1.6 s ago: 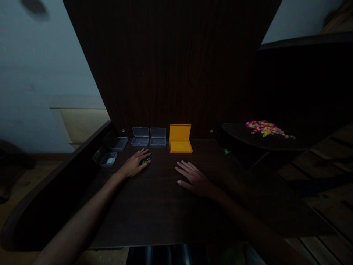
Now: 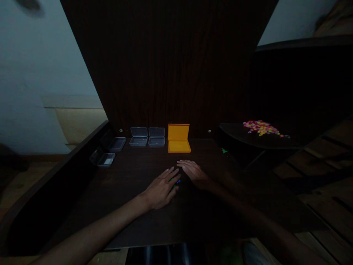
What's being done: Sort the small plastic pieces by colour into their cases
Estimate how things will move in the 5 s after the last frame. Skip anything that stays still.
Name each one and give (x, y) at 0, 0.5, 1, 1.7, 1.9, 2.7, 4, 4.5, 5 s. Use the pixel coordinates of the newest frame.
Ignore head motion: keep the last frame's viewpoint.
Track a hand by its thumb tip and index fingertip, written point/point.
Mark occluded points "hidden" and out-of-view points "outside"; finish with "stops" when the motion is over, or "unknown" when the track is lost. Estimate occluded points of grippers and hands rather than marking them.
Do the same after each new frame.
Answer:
pile of green, blue and yellow plastic pieces: (172, 184) (173, 180) (171, 181) (169, 186) (169, 186) (169, 184) (165, 185) stops
left hand: (178, 189)/(183, 177) (180, 190)/(186, 179) (177, 193)/(183, 175) (179, 203)/(187, 179) (180, 203)/(184, 174) (176, 197)/(177, 164) (165, 180)/(168, 165) (163, 171)/(167, 165) (161, 173)/(166, 167)
right hand: (183, 167)/(176, 166) (184, 165)/(178, 167) (187, 167)/(180, 168) (187, 166)/(180, 169) (188, 166)/(181, 168) (184, 169)/(181, 172) (174, 189)/(166, 175) stops

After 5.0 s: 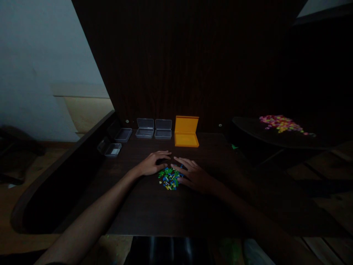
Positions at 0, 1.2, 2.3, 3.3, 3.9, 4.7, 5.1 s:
left hand: (167, 166)/(172, 161) (169, 161)/(172, 160) (160, 179)/(169, 160) (162, 172)/(167, 161) (162, 172)/(168, 161) (158, 166)/(167, 161) (158, 169)/(165, 164)
right hand: (178, 181)/(171, 167) (179, 179)/(174, 162) (183, 182)/(174, 171) (184, 173)/(179, 170) (185, 173)/(179, 167) stops

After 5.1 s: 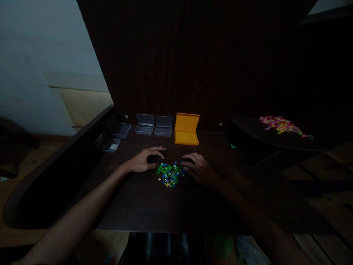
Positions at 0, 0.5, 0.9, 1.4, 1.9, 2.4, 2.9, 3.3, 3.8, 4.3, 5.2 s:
yellow hinged plastic case: (186, 130) (186, 130) (186, 130) (186, 130) (186, 130) (186, 130) (186, 130) (187, 131) (186, 135) (186, 137) (185, 142)
left hand: (157, 165)/(165, 161) (158, 168)/(162, 168) (155, 168)/(160, 167) (155, 168)/(159, 166) (155, 168)/(158, 167) (163, 152)/(165, 149) (174, 145)/(176, 140) (176, 145)/(178, 144) (175, 150)/(177, 150) (175, 153)/(176, 153) (174, 156)/(176, 156)
right hand: (185, 170)/(181, 165) (185, 170)/(179, 164) (185, 172)/(178, 166) (178, 182)/(174, 178) (178, 183)/(175, 180) (199, 146)/(197, 143) (199, 130)/(198, 130) (195, 128)/(194, 127) (194, 132)/(193, 133) (194, 135)/(193, 133) (195, 137)/(191, 138)

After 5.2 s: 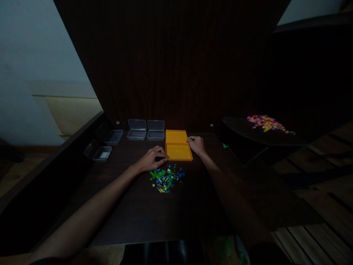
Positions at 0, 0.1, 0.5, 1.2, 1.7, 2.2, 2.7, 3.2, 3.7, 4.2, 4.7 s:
left hand: (168, 160)/(170, 160) (167, 161)/(170, 161) (167, 161)/(169, 161) (168, 159)/(171, 155) (158, 158)/(160, 155) (150, 168)/(154, 169) (149, 172)/(151, 173) (150, 173)/(155, 171) (151, 174)/(154, 173) stops
right hand: (188, 140)/(184, 141) (188, 140)/(185, 142) (188, 140)/(186, 141) (187, 137)/(185, 138) (189, 144)/(186, 145) (179, 166)/(174, 167) (178, 169)/(174, 171) (178, 173)/(176, 172) stops

